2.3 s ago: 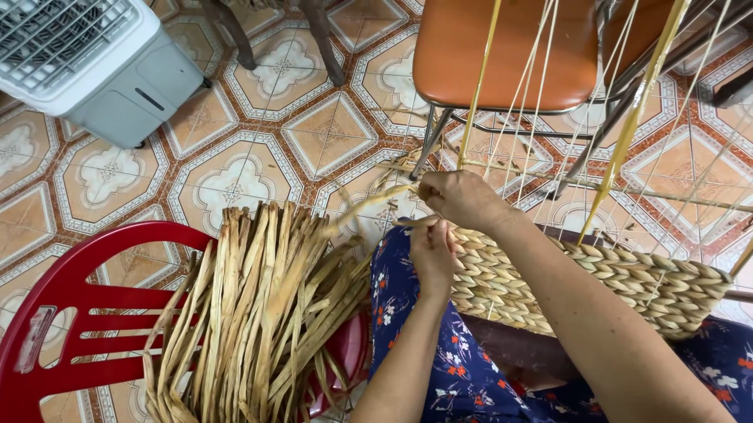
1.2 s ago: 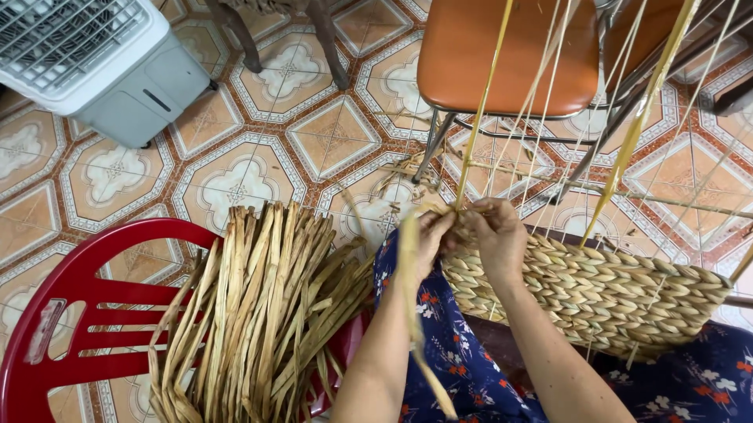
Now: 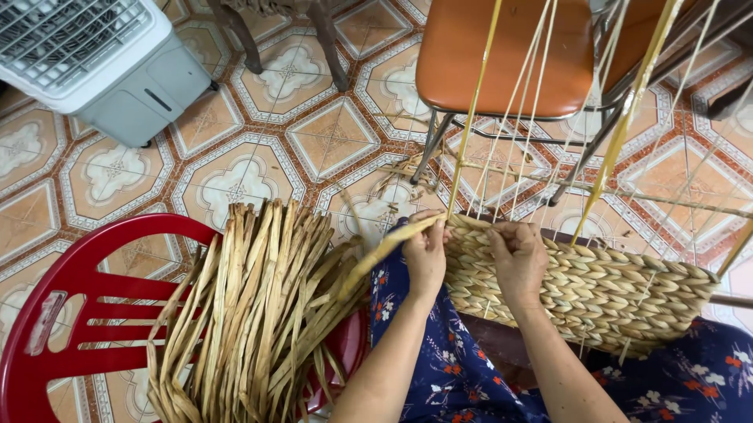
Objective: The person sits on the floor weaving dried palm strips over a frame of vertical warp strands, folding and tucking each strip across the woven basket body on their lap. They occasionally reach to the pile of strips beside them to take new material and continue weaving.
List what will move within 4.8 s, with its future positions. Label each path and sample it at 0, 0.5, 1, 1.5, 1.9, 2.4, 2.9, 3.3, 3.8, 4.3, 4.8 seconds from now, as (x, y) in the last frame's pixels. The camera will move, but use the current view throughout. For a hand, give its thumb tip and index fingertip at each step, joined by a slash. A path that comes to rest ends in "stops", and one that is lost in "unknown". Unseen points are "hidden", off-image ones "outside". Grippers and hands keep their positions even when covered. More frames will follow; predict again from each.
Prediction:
dried palm strip: (386, 247) (401, 271) (369, 225) (371, 222) (372, 221) (369, 223) (369, 222) (411, 233) stops
dried palm strip: hidden hidden hidden (273, 274) (337, 202) (572, 269) (566, 294) (569, 303) (552, 300) (550, 287) (559, 280)
left hand: (439, 219)/(439, 213) (441, 219)/(441, 209) (408, 250)/(416, 242) (291, 247)/(284, 241) (333, 217)/(332, 206) (463, 270)/(472, 264) (439, 238)/(439, 234) (424, 193)/(418, 176) (448, 194)/(450, 194) (453, 201)/(464, 197) (409, 196)/(410, 200)
right hand: (492, 230)/(497, 233) (490, 235)/(494, 227) (492, 237)/(495, 242) (491, 237)/(496, 235) (492, 238)/(496, 235) (681, 260)/(670, 267) (621, 287)/(604, 267) (492, 247)/(496, 232) (488, 252)/(502, 218) (459, 231)/(461, 208) (485, 231)/(491, 230)

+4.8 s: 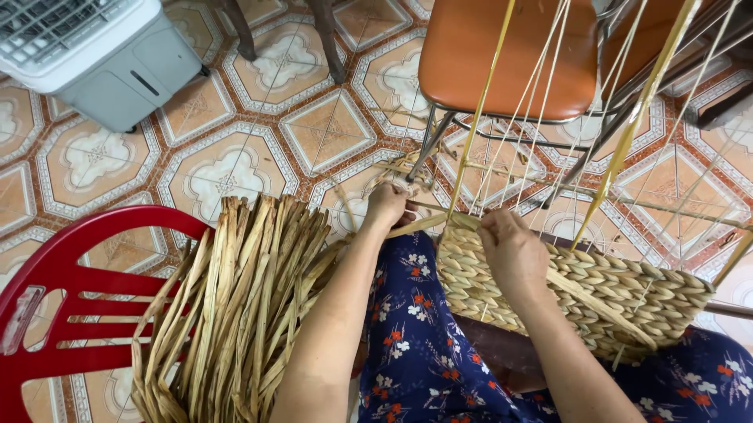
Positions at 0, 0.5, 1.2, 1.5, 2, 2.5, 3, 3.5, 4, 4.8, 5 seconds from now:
dried palm strip: (406, 228) (378, 230) (475, 305) (478, 300) (509, 207) (523, 236) (587, 263) (621, 300) (589, 273) (517, 313) (508, 307)
dried palm strip: (553, 277) (562, 283) (566, 284) (586, 297) (579, 306) (542, 278) (574, 295) (635, 323) (570, 244) (519, 290) (519, 290)
left hand: (406, 189)/(408, 193) (446, 260)/(445, 248) (459, 214)/(463, 213) (460, 205)/(459, 206) (470, 203)/(466, 204) (474, 206)/(473, 204) (468, 202)/(468, 201) (481, 227)/(478, 227) (470, 213)/(469, 200) (467, 203)/(475, 190) (465, 206)/(461, 194)
right hand: (483, 227)/(489, 226) (469, 235)/(463, 221) (486, 266)/(477, 256) (497, 222)/(490, 207) (479, 231)/(475, 227) (534, 244)/(548, 244) (480, 235)/(494, 223) (515, 220)/(517, 210) (490, 217)/(492, 209) (501, 225)/(511, 226) (495, 224)/(507, 216)

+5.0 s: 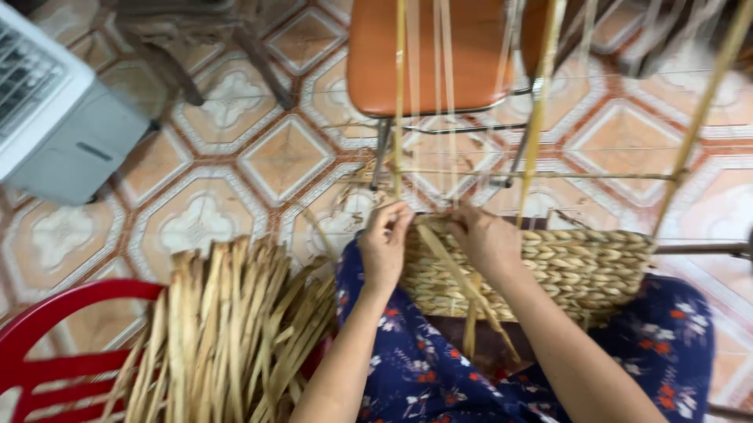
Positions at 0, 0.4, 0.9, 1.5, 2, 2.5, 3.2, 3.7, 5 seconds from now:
woven basket panel on yellow frame: (520, 261) (485, 259) (478, 261) (481, 262) (482, 261) (482, 259) (486, 261) (515, 266) (510, 261)
dried palm strip: (473, 305) (505, 238) (517, 260) stops
thin pale reed stick: hidden outside outside outside outside outside (694, 406) (580, 325) (455, 170)
left hand: (413, 216)/(407, 205) (383, 208)/(396, 210) (374, 212)/(384, 214) (377, 214)/(388, 217) (380, 213)/(392, 218) (377, 213)/(388, 217) (383, 213)/(394, 218) (457, 220)/(454, 198) (416, 215)/(415, 200)
right hand: (448, 226)/(459, 216) (514, 256)/(516, 251) outside outside outside outside (752, 361)/(738, 351) (582, 314)/(573, 307) (523, 127)/(518, 132)

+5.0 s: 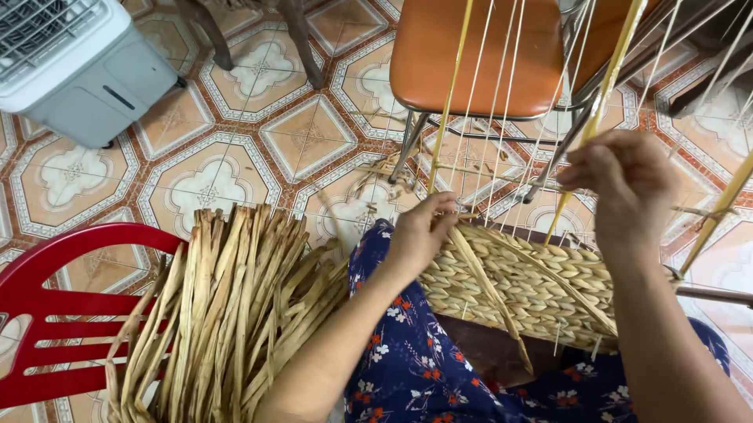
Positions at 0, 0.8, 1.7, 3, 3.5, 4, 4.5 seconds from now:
dried palm strip: (547, 273) (547, 273) (547, 273) (582, 311) (572, 298) (612, 251) (591, 191)
dried palm strip: (489, 291) (492, 286) (572, 192) (591, 240) (600, 241) (634, 239) (634, 239)
thin pale reed stick: (529, 179) (498, 120) (526, 92) (526, 92) hidden hidden hidden
left hand: (455, 217)/(456, 202) (472, 214)/(463, 210) (470, 222)/(463, 223) (465, 213)/(460, 204) (481, 213)/(471, 203) (489, 224)/(484, 230) (474, 221)/(475, 217)
right hand: (597, 146)/(591, 150) (486, 152)/(484, 151) (505, 211)/(503, 209) (495, 251)/(513, 236) (490, 253)/(498, 240) (513, 224)/(509, 219) (512, 208)/(509, 204)

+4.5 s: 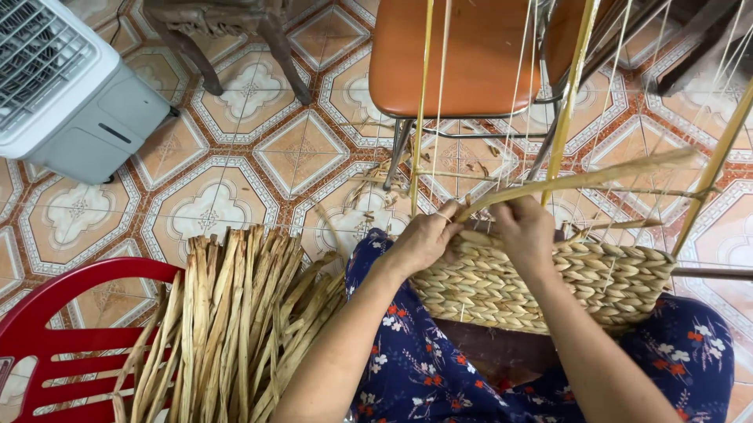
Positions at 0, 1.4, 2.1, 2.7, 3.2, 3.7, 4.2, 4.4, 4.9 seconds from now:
dried palm strip: (571, 182) (589, 208) (594, 211) (599, 211) (592, 213) (600, 212) (435, 315) (438, 320) (451, 327)
dried palm strip: (600, 228) (600, 228) (600, 228) (614, 230) (508, 254) (574, 204) (532, 223) (554, 198) (520, 240)
left hand: (459, 223)/(461, 218) (460, 216)/(450, 217) (447, 240)/(432, 241) (448, 248)/(440, 248) (473, 212)/(466, 206) (480, 225)/(474, 222) (476, 225)/(477, 220) (474, 220)/(481, 216) (487, 221)/(488, 218)
right hand: (496, 206)/(493, 202) (486, 233)/(518, 239) (512, 249)/(525, 241) (510, 265)/(522, 255) (523, 280)/(522, 263) (516, 256)/(522, 243) (508, 222)/(502, 212) (547, 217)/(531, 214) (533, 253)/(547, 254)

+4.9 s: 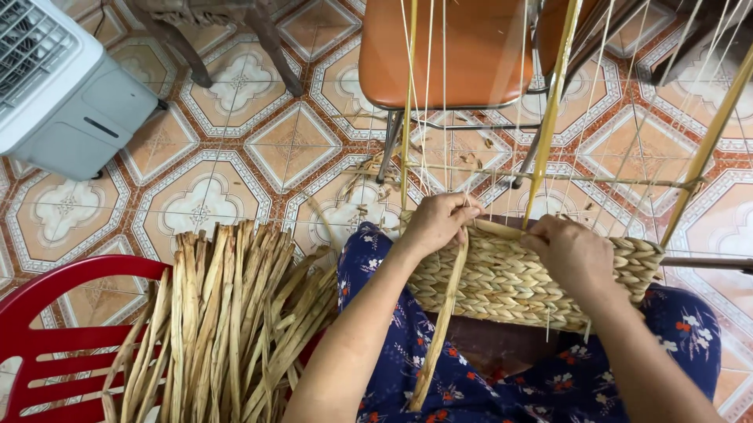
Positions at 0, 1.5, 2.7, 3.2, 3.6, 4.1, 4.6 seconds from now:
dried palm strip: (442, 320) (562, 192) (590, 214) (607, 195) (510, 305) (548, 299) (544, 291)
dried palm strip: (508, 231) (506, 253) (507, 255) (572, 207) (545, 253) (527, 229) (539, 232)
left hand: (477, 213)/(478, 211) (485, 219)/(485, 216) (498, 217)/(492, 205) (503, 220)/(493, 217) (500, 227)/(496, 222) (505, 225)/(504, 228) (495, 216)/(495, 205)
right hand: (523, 245)/(538, 246) (515, 220)/(509, 215) (516, 269)/(523, 259) (542, 252)/(544, 236) (521, 237)/(524, 235) (541, 227)/(545, 208) (537, 250)/(554, 246)

